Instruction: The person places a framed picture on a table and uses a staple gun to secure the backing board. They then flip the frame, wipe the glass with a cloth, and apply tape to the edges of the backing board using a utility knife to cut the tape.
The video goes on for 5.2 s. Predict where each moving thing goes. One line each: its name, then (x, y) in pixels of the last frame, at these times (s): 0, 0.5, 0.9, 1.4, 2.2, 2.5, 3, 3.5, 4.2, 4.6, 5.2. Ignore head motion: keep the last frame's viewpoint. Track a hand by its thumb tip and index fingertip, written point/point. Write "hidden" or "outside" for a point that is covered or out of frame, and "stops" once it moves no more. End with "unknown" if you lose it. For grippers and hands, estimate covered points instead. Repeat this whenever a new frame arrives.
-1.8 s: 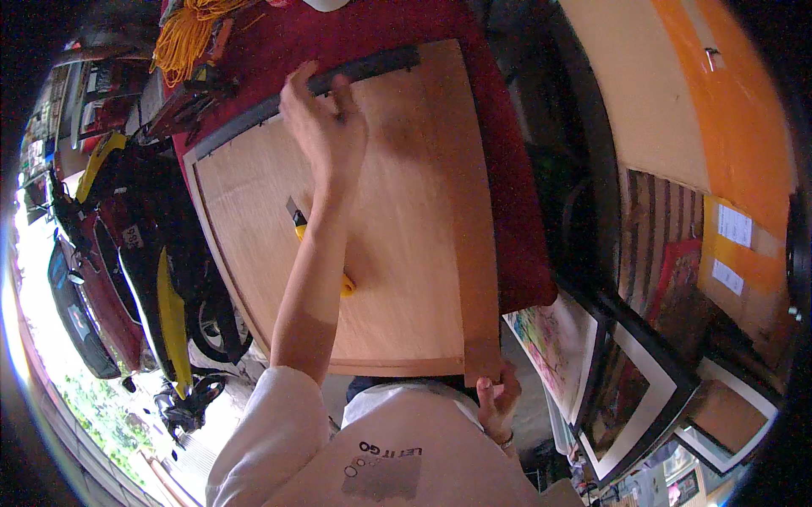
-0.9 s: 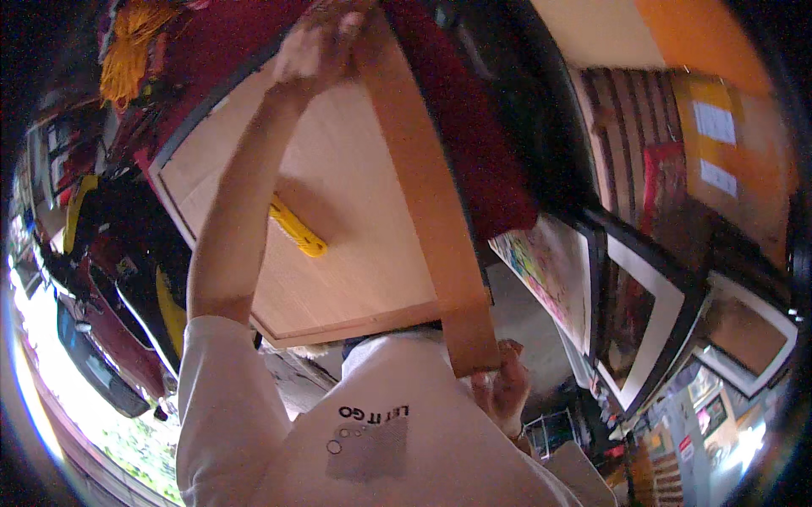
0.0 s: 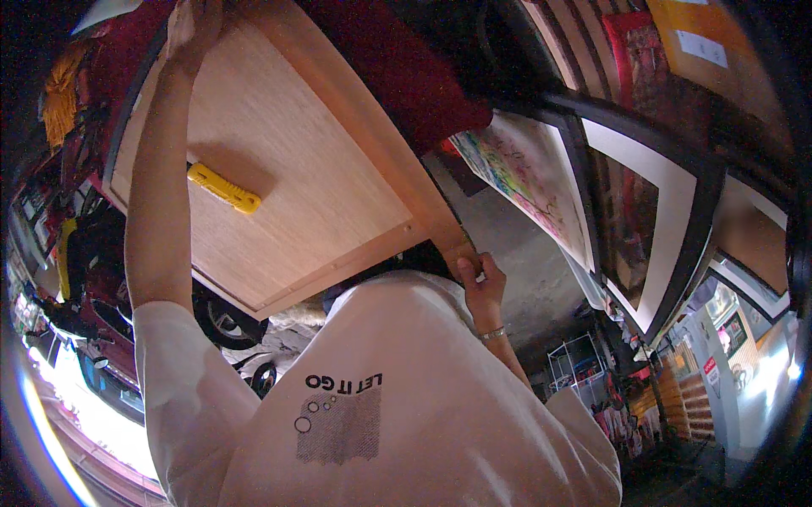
yellow utility knife: (223, 188) (223, 188) (223, 188) (223, 188) (223, 188) (223, 188) (223, 188) (223, 188) (201, 173) (417, 264) (416, 264)
roll of brown tape: (463, 264) (463, 262) (456, 232) (445, 234) (424, 239) (420, 243) (420, 246) (416, 239) (414, 253) (412, 261) (417, 251)
left hand: outside outside outside (462, 278)/(459, 268) (379, 234)/(385, 219) (376, 239)/(382, 225) (372, 240)/(378, 222) (369, 237)/(369, 215) (399, 227)/(381, 216) (408, 246)/(367, 258) (413, 238)/(372, 238)
right hand: (459, 258)/(472, 266) (459, 255)/(470, 258) (453, 233)/(460, 228) (451, 195)/(466, 188) outside outside outside (416, 227)/(439, 212) (218, 185)/(196, 146) (430, 258)/(398, 245) (434, 241)/(402, 236)

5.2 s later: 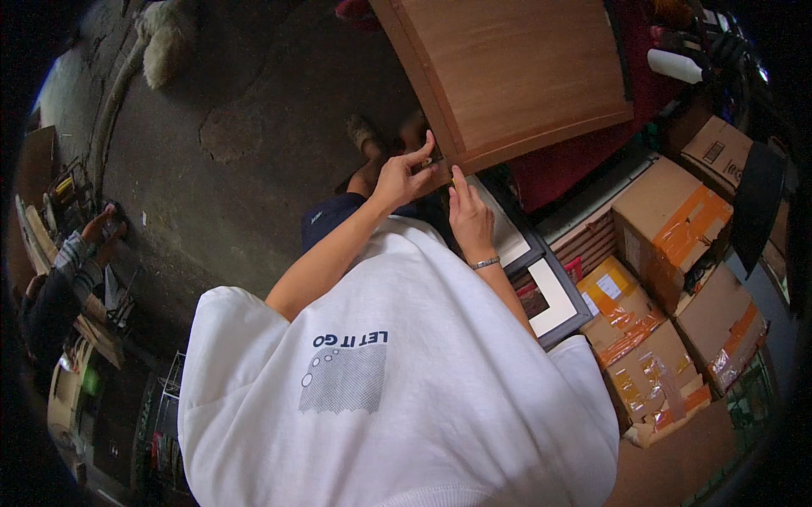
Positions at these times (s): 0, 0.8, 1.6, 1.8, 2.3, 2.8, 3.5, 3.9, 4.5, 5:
yellow utility knife: (454, 184) (474, 202) (479, 197) (537, 195) (634, 119) (628, 115) (600, 40) stops
roll of brown tape: (430, 176) (412, 176) (410, 167) (426, 138) (480, 31) stops
left hand: (434, 169)/(433, 133) (412, 181)/(432, 146) (426, 181)/(451, 158) (441, 157)/(461, 124) (504, 141)/(512, 118) (528, 139)/(523, 125) (528, 142)/(525, 135) (524, 123)/(527, 111) (537, 115)/(533, 108) (541, 114)/(536, 109)
right hand: (453, 191)/(457, 165) (469, 209)/(478, 184) (476, 203)/(483, 179) (526, 197)/(539, 180) (623, 118)/(626, 110) (618, 119)/(620, 110) (608, 76)/(613, 65) (617, 129)/(613, 112) (582, 130)/(582, 124) (446, 177)/(444, 172)

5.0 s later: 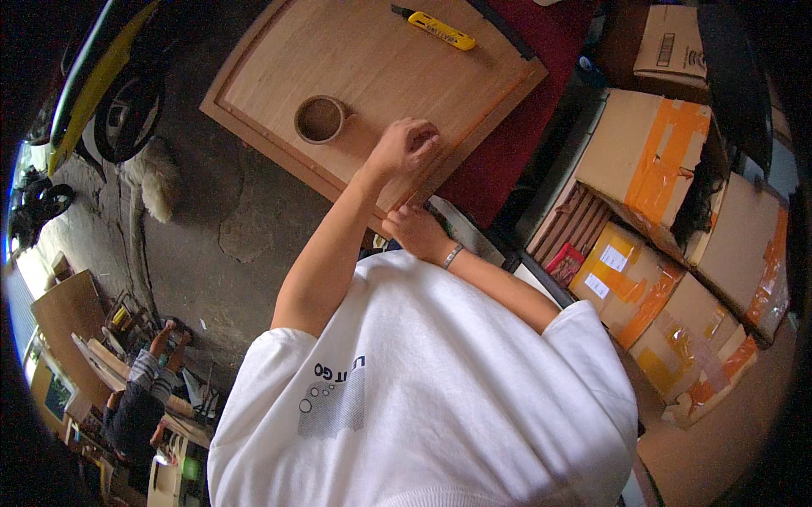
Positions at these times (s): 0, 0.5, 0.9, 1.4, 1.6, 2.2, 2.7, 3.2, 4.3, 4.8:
left hand: (437, 139)/(434, 135) (436, 147)/(432, 136) (472, 130)/(466, 101) (477, 118)/(471, 83) (478, 119)/(469, 78) (434, 154)/(445, 109) (411, 178)/(432, 138) (397, 193)/(415, 152) (384, 207)/(400, 145) (385, 216)/(398, 151)
right hand: (393, 232)/(390, 228) (490, 125)/(496, 108) (529, 79)/(533, 67) (508, 83)/(547, 75) (506, 83)/(541, 82) (478, 111)/(500, 111) (485, 105)/(507, 104) (484, 106)/(503, 106) (415, 167)/(450, 173) (507, 68)/(530, 88)

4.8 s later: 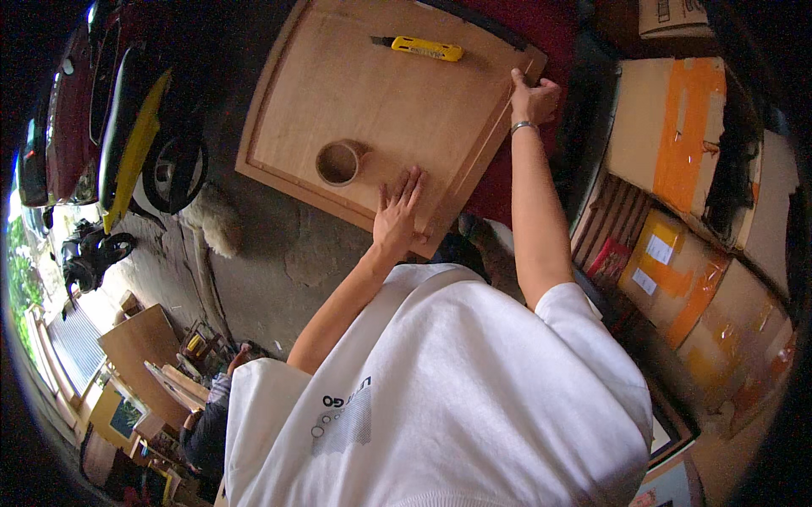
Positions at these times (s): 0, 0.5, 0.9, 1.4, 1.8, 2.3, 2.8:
right hand: (512, 66)/(542, 81) (519, 72)/(549, 80) (508, 97)/(528, 109) (510, 87)/(535, 102) (511, 84)/(533, 99) (514, 83)/(535, 100) (518, 67)/(545, 84)

